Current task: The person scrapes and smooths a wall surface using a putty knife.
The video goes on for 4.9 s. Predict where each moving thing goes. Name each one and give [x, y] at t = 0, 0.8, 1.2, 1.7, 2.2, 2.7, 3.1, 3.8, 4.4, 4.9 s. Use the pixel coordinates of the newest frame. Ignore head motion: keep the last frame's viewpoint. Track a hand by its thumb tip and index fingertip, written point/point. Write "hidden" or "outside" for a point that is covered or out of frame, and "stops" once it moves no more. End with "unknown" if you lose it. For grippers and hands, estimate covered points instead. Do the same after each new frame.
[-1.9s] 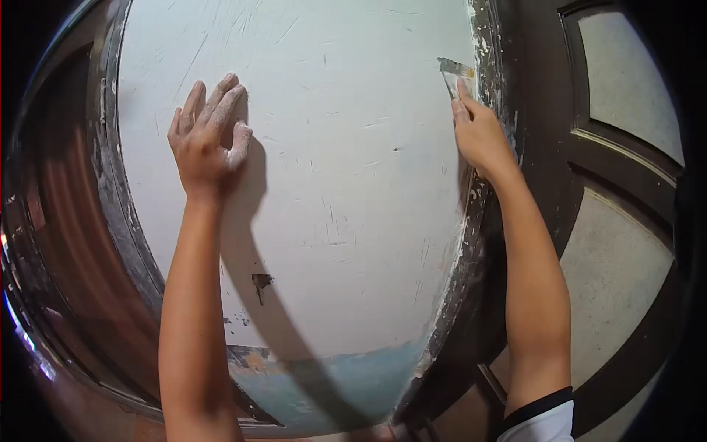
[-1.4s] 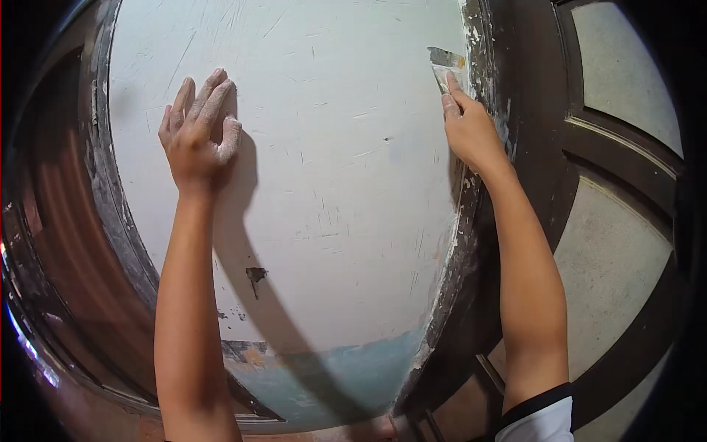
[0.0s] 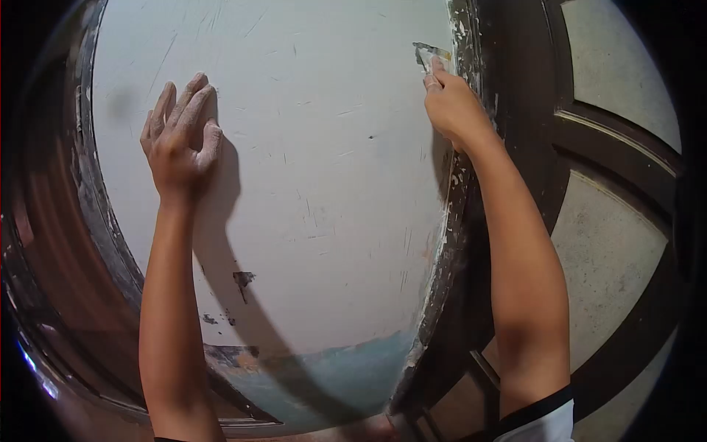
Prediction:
metal putty knife: [433, 69] [435, 63] [434, 87] [428, 77] [424, 70] [422, 84] [422, 82] [419, 84] [414, 59] [414, 72]
right hand: [429, 81]/[431, 70] [435, 74]/[437, 64] [432, 99]/[433, 79] [430, 88]/[430, 66] [423, 83]/[427, 63] [426, 100]/[427, 74] [422, 95]/[423, 69] [419, 98]/[423, 73] [416, 75]/[420, 58] [413, 86]/[416, 62]

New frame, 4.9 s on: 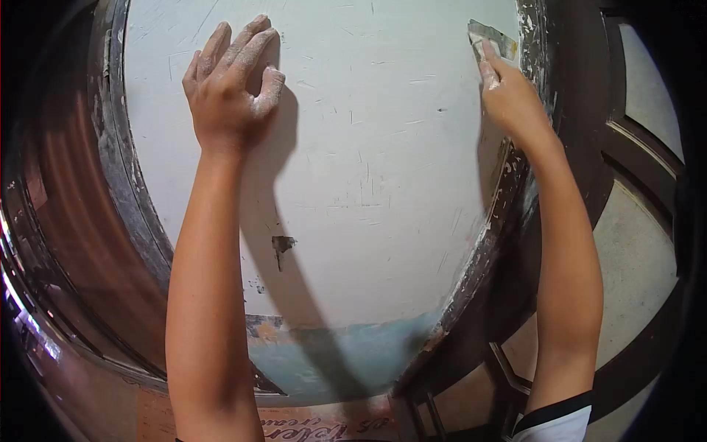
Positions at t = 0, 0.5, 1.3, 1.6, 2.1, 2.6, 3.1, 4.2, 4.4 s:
metal putty knife: [484, 54] [480, 64] [480, 65] [477, 55] [476, 56] [472, 60] [470, 42] [468, 65] [467, 40]
right hand: [483, 68]/[485, 45] [480, 78]/[482, 56] [481, 78]/[483, 51] [478, 67]/[479, 46] [475, 69]/[476, 47] [475, 73]/[476, 46] [470, 57]/[471, 32] [468, 76]/[470, 50] [467, 51]/[469, 30]

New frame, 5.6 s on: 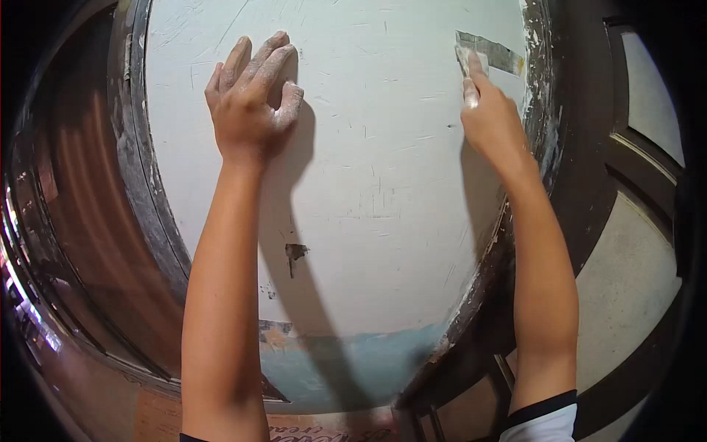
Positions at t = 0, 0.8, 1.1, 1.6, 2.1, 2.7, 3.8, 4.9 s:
metal putty knife: [470, 70] [464, 51] [467, 82] [462, 64] [460, 51] [458, 57] [453, 51] [454, 62]
right hand: [468, 86]/[472, 59] [462, 67]/[465, 46] [466, 100]/[471, 71] [461, 85]/[463, 54] [460, 66]/[462, 42] [459, 74]/[459, 46] [455, 70]/[457, 45] [452, 79]/[452, 49]

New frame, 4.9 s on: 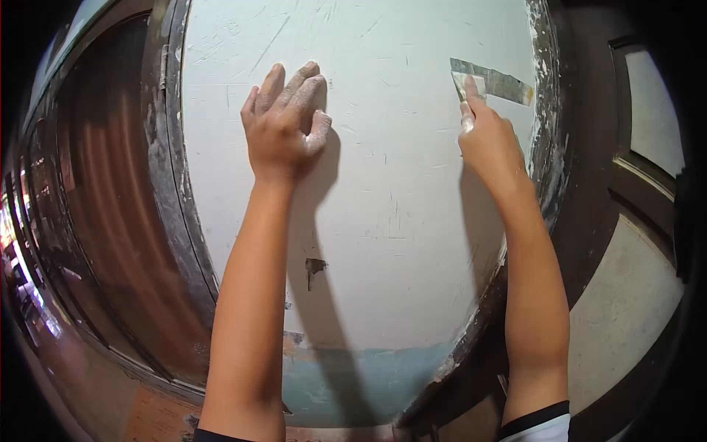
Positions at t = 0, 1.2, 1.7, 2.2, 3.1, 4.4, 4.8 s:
metal putty knife: [467, 94] [470, 99] [466, 106] [463, 92] [464, 92] [461, 85] [458, 80]
right hand: [465, 110]/[466, 81] [469, 124]/[470, 89] [463, 125]/[466, 93] [461, 112]/[463, 83] [462, 112]/[466, 82] [460, 101]/[464, 74] [453, 92]/[458, 76]

